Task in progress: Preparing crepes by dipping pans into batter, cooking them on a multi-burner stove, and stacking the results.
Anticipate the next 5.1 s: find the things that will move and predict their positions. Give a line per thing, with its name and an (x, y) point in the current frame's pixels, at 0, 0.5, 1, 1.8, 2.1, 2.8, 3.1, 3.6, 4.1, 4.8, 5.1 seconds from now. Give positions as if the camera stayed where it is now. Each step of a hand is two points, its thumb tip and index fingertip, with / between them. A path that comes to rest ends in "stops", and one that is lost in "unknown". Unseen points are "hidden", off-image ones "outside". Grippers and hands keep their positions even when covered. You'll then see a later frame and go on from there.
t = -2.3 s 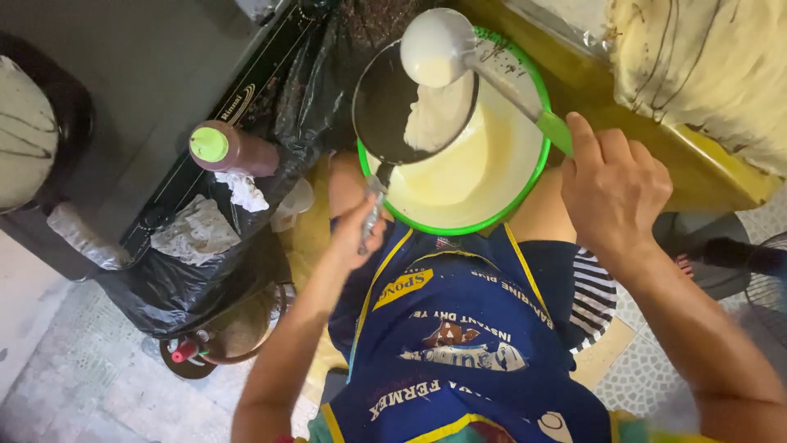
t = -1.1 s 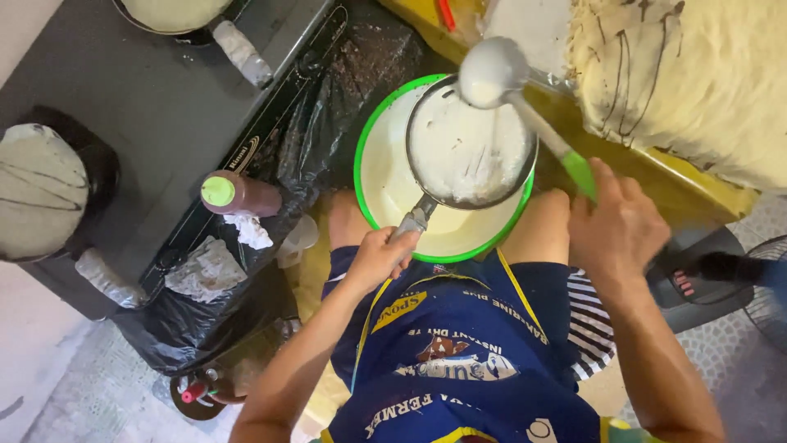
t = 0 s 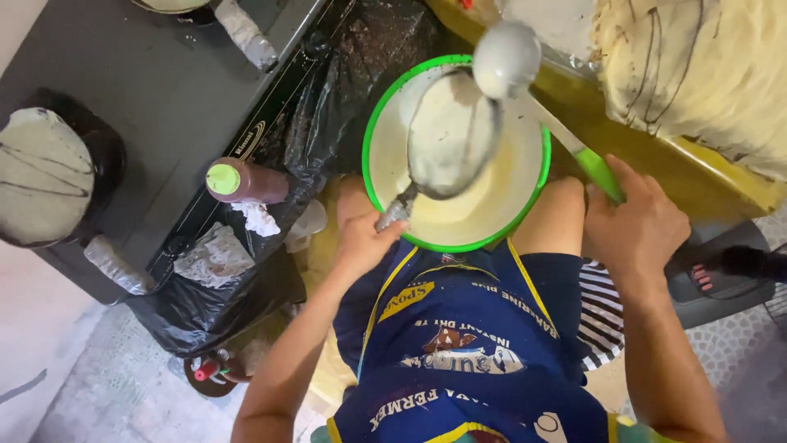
ladle with green handle: (541, 113) (500, 217) (495, 207) (512, 222) stops
chocolate squeeze bottle with green cap: (248, 182) (248, 182) (248, 182) (248, 182) (248, 182) (248, 182) (248, 182) (248, 182) (266, 181) (480, 188) (518, 210)
black crepe pan with wrapped handle: (453, 135) (454, 149) (468, 145) outside outside outside stops
black crepe pan with wrapped handle: (175, 4) (175, 4) (175, 4) outside outside outside outside outside (101, 170) (411, 143) (456, 153)
left hand: (400, 226)/(382, 239) (391, 224)/(366, 224) (400, 226)/(376, 228) (266, 69)/(289, 92) (226, 26)/(255, 44) (421, 217)/(439, 237) (419, 213)/(436, 230) (467, 193)/(433, 148) (256, 298)/(243, 292) (388, 253)/(386, 268) (418, 254)/(415, 266)
right hand: (594, 190)/(614, 159) (527, 236)/(529, 241) (483, 192)/(477, 175) outside (504, 49)/(473, 49) (784, 15)/outside (786, 5)/outside (492, 89)/(469, 147) (276, 215)/(271, 143) (472, 213)/(487, 157) (494, 235)/(538, 190)

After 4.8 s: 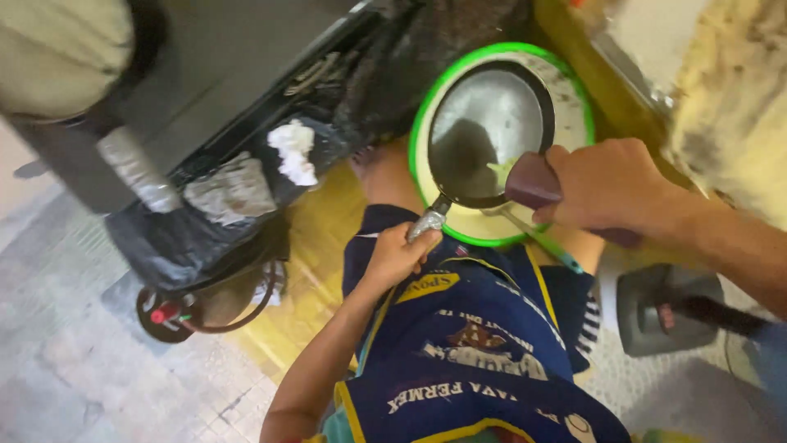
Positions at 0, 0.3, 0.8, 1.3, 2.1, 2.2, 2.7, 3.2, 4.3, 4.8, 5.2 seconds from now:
ladle with green handle: (531, 231) (531, 231) (531, 231) (531, 231) (545, 207) (557, 210) (576, 169) (594, 114) (575, 158) (670, 148) (656, 130)
chocolate squeeze bottle with green cap: (559, 197) (592, 228) (602, 131) (324, 108) stops
black crepe pan with wrapped handle: (489, 133) (530, 156) (464, 88) (160, 45) (496, 115) (507, 122) (530, 131) (505, 112) (564, 163) (593, 152) (615, 160)
left hand: (434, 235)/(424, 249) (462, 244)/(451, 255) (413, 224)/(406, 235) (249, 248)/(257, 242) (424, 209)/(403, 225) (425, 203)/(397, 208) (449, 184)/(437, 202) (420, 181)/(424, 200) (486, 201)/(468, 218) (484, 229)/(478, 241) (497, 234)/(489, 244)
right hand: (539, 218)/(567, 169) (556, 245)/(604, 214) (577, 147)/(616, 91) (319, 161)/(352, 77) (596, 246)/(595, 248) (616, 257)/(616, 259) (644, 245)/(656, 218) (649, 210)/(671, 174) (623, 230)/(633, 213) (718, 244)/(745, 212) (713, 235)/(733, 195)

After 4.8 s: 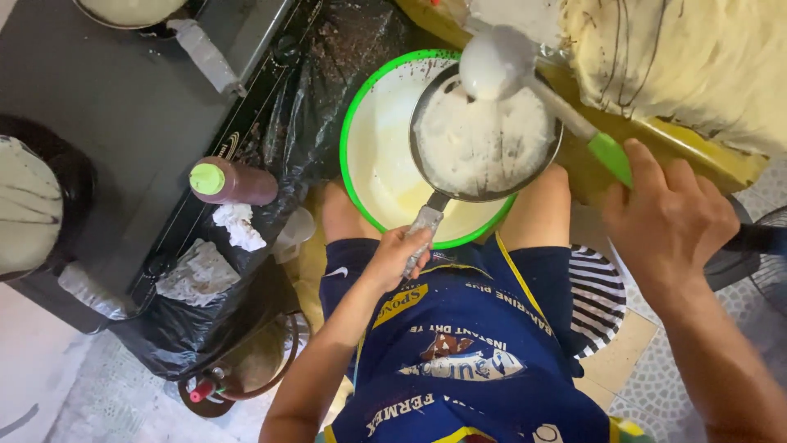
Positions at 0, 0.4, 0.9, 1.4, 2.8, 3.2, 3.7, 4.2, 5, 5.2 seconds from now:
ladle with green handle: (551, 101) (528, 90) (568, 115) (479, 196) (486, 245) stops
chocolate squeeze bottle with green cap: (234, 183) (234, 183) (234, 183) (234, 183) (234, 183) (234, 183) (234, 183) (234, 183) (234, 183) (264, 184)
black crepe pan with wrapped handle: (486, 130) (501, 132) (433, 132) (399, 115) (327, 122) outside (28, 224) stops
black crepe pan with wrapped handle: (17, 207) (17, 207) (17, 207) (17, 207) outside (23, 112) (356, 88) outside outside (254, 101)
left hand: (426, 233)/(429, 245) (435, 235)/(435, 246) (390, 229)/(384, 240) (361, 236)/(349, 248) (270, 235)/(274, 230) (114, 243)/(142, 243) (90, 277)/(111, 272) unknown
right hand: (630, 177)/(636, 139) (618, 171)/(615, 128) (620, 185)/(638, 158) (514, 230)/(523, 217) (54, 307)/(82, 314) (191, 210)/(169, 203) (483, 200)/(443, 191) (720, 61)/(739, 21) (584, 98)/(562, 138) (424, 211)/(390, 230)

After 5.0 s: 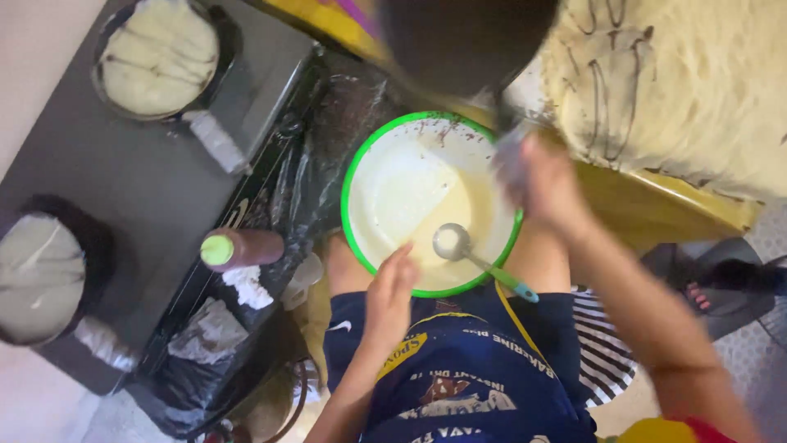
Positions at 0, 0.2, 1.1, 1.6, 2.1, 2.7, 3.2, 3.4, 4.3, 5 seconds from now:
ladle with green handle: (482, 262) (482, 262) (482, 262) (482, 262) (482, 262) (482, 262) (482, 262) (483, 254) (487, 226) (482, 231)
chocolate squeeze bottle with green cap: (242, 249) (265, 246) (400, 230) (512, 275) (529, 233) (416, 167) (240, 257) (237, 253) (226, 238) (226, 238)
black crepe pan with wrapped handle: (465, 25) (221, 161) (284, 227) (431, 218) (402, 213) (333, 200) (11, 299) (196, 228) (370, 192) (371, 189)
left hand: (412, 271)/(407, 253) (403, 288)/(383, 264) (338, 330)/(338, 344) (420, 309)/(419, 318) (400, 308)/(403, 316) (360, 304)/(363, 309) (249, 353)/(241, 366) (303, 335)/(292, 345) (361, 282)/(348, 300) (359, 276)/(347, 293)
right hand: (533, 138)/(518, 175) (394, 249)/(364, 269) (371, 252)/(399, 189) (488, 281)/(516, 245) (506, 248)/(544, 205) (410, 186)/(442, 136) (243, 268)/(249, 223) (380, 255)/(373, 233) (537, 254)/(546, 245) (535, 252)/(536, 248)

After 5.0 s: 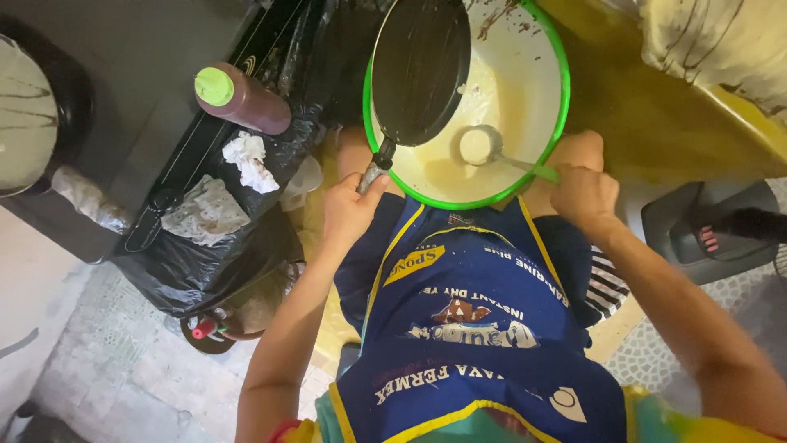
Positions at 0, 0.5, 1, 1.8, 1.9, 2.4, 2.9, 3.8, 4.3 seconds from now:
ladle with green handle: (510, 160) (543, 122) (516, 49) (514, 77) (502, 74) (524, 98) (593, 52) (629, 47) (576, 65)
black crepe pan with wrapped handle: (421, 69) (428, 59) (409, 42) (449, 11) (467, 8) (481, 106) (513, 70) (533, 69) (548, 59)
left hand: (383, 181)/(366, 198) (385, 159)/(367, 170) (374, 132)/(380, 158) (429, 168)/(431, 178) (428, 158)/(432, 177) (433, 163)/(417, 189) (450, 206)/(451, 214) (457, 211)/(454, 214) (456, 212)/(454, 214)
right hand: (565, 187)/(566, 184) (623, 164)/(637, 151) (617, 121)/(612, 77) (650, 172)/(638, 128) (627, 153)/(624, 119) (597, 159)/(607, 127) (698, 152)/(703, 100) (733, 177)/(748, 121) (689, 170)/(693, 123)

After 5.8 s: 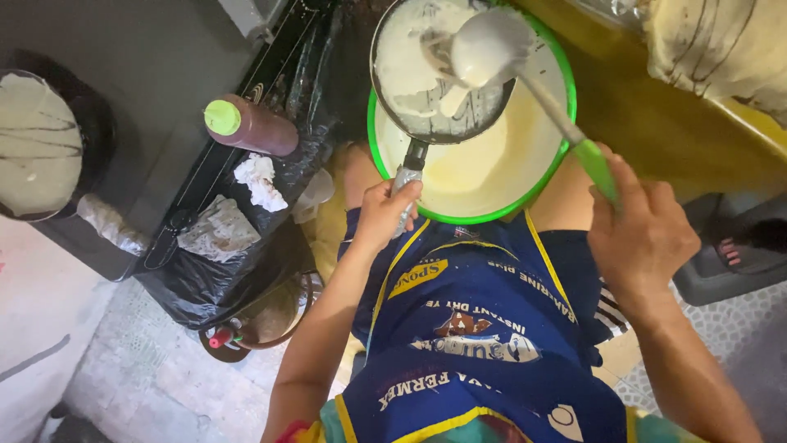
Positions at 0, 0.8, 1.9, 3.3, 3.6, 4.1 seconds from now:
ladle with green handle: (544, 98) (509, 187) hidden (531, 187) stops
black crepe pan with wrapped handle: (246, 15) (246, 15) outside outside outside outside
black crepe pan with wrapped handle: (443, 66) (435, 47) (444, 91) outside stops
left hand: (415, 188)/(414, 198) (403, 191)/(387, 205) (420, 193)/(421, 212) (368, 130)/(430, 157) (403, 166)/(450, 186) (494, 152)/(479, 121)
right hand: (603, 192)/(615, 152) (529, 216)/(542, 210) outside/(199, 0) outside outside (633, 56)/(614, 76)

